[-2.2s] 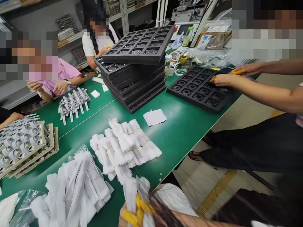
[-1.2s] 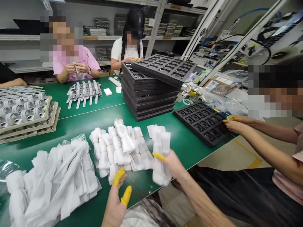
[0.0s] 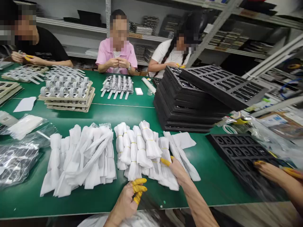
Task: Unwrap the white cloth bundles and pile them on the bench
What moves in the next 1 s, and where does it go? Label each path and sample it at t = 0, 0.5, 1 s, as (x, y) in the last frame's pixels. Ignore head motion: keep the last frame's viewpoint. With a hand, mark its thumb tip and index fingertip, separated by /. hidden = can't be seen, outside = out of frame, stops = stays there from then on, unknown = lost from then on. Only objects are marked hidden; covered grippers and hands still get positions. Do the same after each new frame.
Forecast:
left hand: (142, 192)/(149, 191) (136, 209)/(139, 193) (98, 193)/(99, 197)

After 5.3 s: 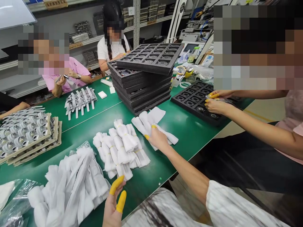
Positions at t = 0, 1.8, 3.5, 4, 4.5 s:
white cloth bundle: (152, 129) (158, 133) stops
white cloth bundle: (123, 165) (106, 204) (93, 216) (119, 187) (142, 161)
left hand: (124, 191)/(123, 179) (110, 211)/(103, 194) (86, 214)/(91, 195) unknown
right hand: (149, 133)/(150, 130) (111, 206)/(107, 194) unknown

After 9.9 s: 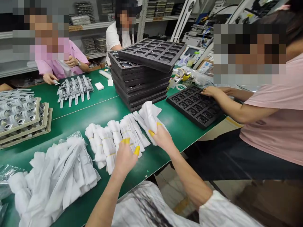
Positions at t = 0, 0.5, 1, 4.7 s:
white cloth bundle: (151, 121) (148, 125) (147, 126) (130, 133)
white cloth bundle: (118, 140) (118, 140) (118, 140) (128, 155)

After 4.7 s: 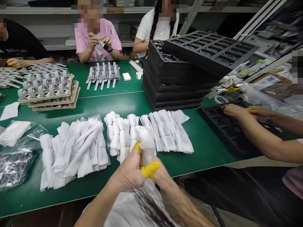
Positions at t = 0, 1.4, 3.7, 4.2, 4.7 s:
white cloth bundle: (147, 151) (173, 127) stops
white cloth bundle: (125, 142) (132, 160) hidden hidden (159, 147)
left hand: (157, 164)/(152, 148) (134, 172)/(129, 159) unknown

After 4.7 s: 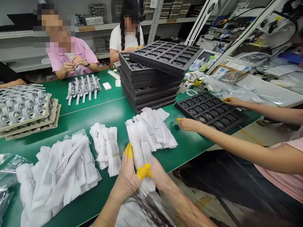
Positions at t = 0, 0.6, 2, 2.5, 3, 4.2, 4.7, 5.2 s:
white cloth bundle: (141, 151) (147, 128) (143, 134) (143, 134) (143, 134) (143, 134) (143, 134) hidden
white cloth bundle: (113, 153) (111, 153) (111, 174) (119, 193) hidden (79, 194) (35, 187) (139, 146)
left hand: (145, 163)/(137, 147) (117, 145)/(112, 143) (116, 176)/(115, 163) unknown
right hand: (140, 161)/(140, 151) (149, 134)/(155, 129) (118, 174)/(114, 167) (126, 191)/(133, 178) (146, 157)/(150, 159) (107, 212)/(112, 216) (133, 185)/(131, 184) (134, 152)/(135, 146)

